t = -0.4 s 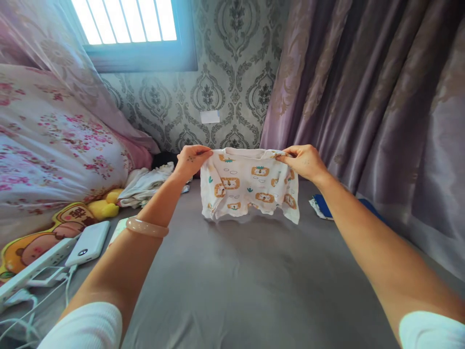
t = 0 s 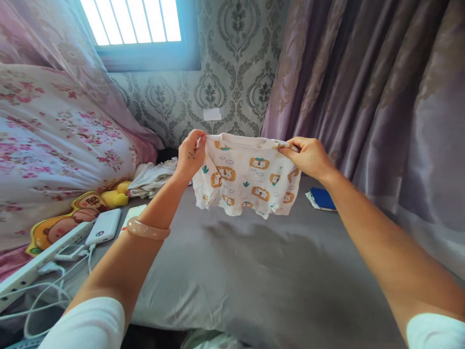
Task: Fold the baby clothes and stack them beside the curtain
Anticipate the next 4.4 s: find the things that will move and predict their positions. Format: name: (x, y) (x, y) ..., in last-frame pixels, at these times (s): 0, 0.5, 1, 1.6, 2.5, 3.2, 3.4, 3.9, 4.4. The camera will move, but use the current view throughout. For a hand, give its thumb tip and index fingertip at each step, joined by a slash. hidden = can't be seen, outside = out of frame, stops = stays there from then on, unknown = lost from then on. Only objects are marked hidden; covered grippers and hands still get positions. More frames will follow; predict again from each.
white lion-print baby shirt: (246, 174) (249, 207) (242, 229) (241, 226) (242, 223) (239, 219) stops
left hand: (206, 140)/(208, 139) (202, 152)/(204, 149) (219, 191)/(219, 194) (215, 193)/(217, 192) (255, 197)/(257, 197) (261, 203)/(259, 196) (262, 204)/(260, 196) (264, 208)/(260, 198) (260, 204)/(259, 197)
right hand: (277, 149)/(280, 151) (279, 158)/(282, 160) (261, 194)/(262, 194) (256, 196)/(258, 198) (262, 186)/(263, 196) (289, 208)/(294, 209) (296, 199)/(299, 201) (309, 200)/(310, 200) (269, 199)/(264, 196)

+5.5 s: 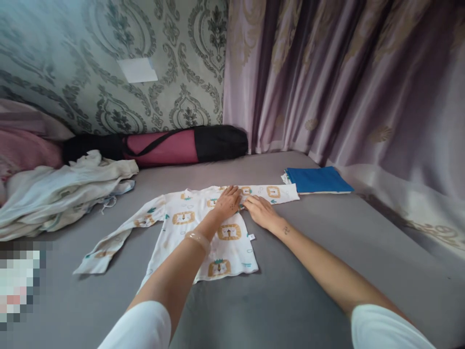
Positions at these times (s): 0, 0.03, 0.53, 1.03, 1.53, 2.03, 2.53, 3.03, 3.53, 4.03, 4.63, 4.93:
white lion-print baby shirt: (204, 231) (204, 231) (204, 231) (207, 232) (209, 230) (210, 232) (207, 229) (208, 224) stops
left hand: (239, 196)/(241, 190) (239, 197)/(242, 190) (243, 199)/(242, 190) (244, 200)/(242, 190) (180, 191)/(181, 190) (165, 195)/(160, 201) unknown
right hand: (249, 207)/(244, 209) (249, 207)/(244, 209) (250, 199)/(243, 198) (263, 195)/(265, 187) (213, 200)/(216, 189) (209, 202)/(214, 190) (184, 203)/(184, 195) (157, 211)/(164, 200) (157, 212)/(164, 201) (154, 205)/(149, 205) (145, 211)/(151, 200) (145, 212)/(151, 201)

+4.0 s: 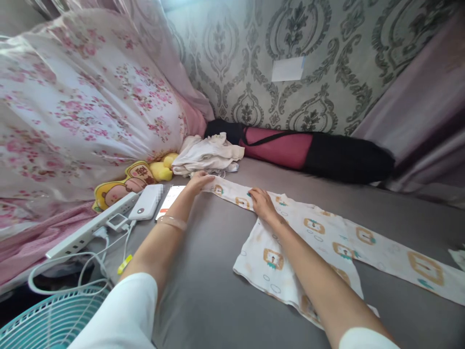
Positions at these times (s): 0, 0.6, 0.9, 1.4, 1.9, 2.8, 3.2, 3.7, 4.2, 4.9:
white lion-print baby shirt: (301, 246) (299, 247) (297, 246) (294, 248) (291, 250) (299, 253) (306, 260) (305, 258) (296, 249) (295, 251)
right hand: (253, 195)/(247, 192) (246, 197)/(249, 189) (246, 198)/(249, 189) (274, 208)/(273, 196) (306, 230)/(314, 217) (365, 311)/(379, 336) (371, 335)/(381, 345) (376, 340)/(379, 341) (311, 279)/(307, 255) (366, 265)/(356, 260)

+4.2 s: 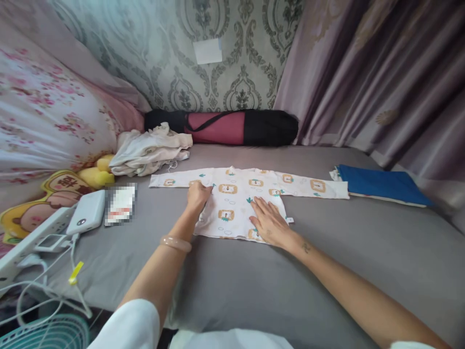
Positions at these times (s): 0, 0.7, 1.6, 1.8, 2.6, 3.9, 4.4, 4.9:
right hand: (253, 216)/(251, 202) (286, 195)/(282, 194) (285, 192)/(287, 190) (285, 191)/(289, 189) (284, 192)/(287, 187) (286, 192)/(286, 186) (258, 199)/(264, 187) (251, 215)/(250, 199)

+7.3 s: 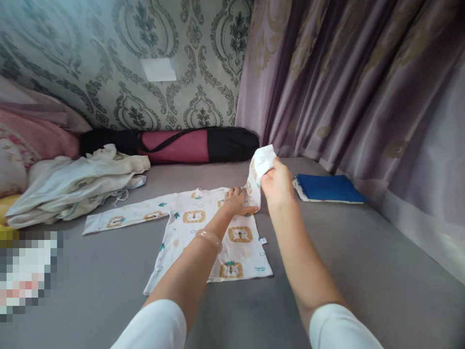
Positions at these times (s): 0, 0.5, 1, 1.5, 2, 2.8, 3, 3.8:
left hand: (255, 208)/(245, 189) (229, 193)/(229, 190) (204, 191)/(202, 196) (194, 197)/(192, 195) (186, 196)/(187, 190) (182, 200)/(187, 192) (181, 201)/(186, 192) (148, 196)/(152, 189)
right hand: (274, 156)/(270, 151) (237, 170)/(236, 172) (236, 184)/(231, 182) (229, 197)/(238, 188) (227, 196)/(234, 184) (204, 207)/(207, 195) (198, 209)/(201, 198) (187, 212)/(189, 199)

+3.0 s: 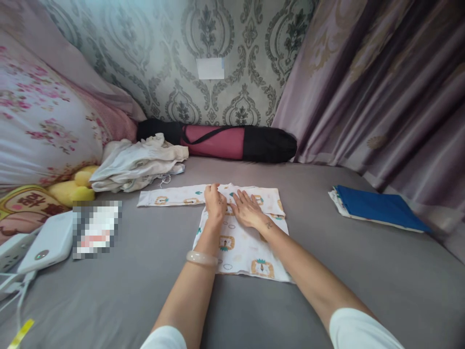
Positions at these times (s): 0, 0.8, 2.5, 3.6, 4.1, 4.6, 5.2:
left hand: (216, 193)/(221, 185) (191, 184)/(194, 177) (152, 158)/(148, 153) (214, 204)/(214, 193) (209, 205)/(214, 202) (209, 204)/(215, 201) (207, 208)/(214, 208)
right hand: (231, 203)/(233, 193) (221, 204)/(222, 192) (202, 197)/(208, 187) (256, 192)/(255, 192) (266, 188)/(264, 183) (212, 181)/(214, 183) (215, 178)/(214, 179)

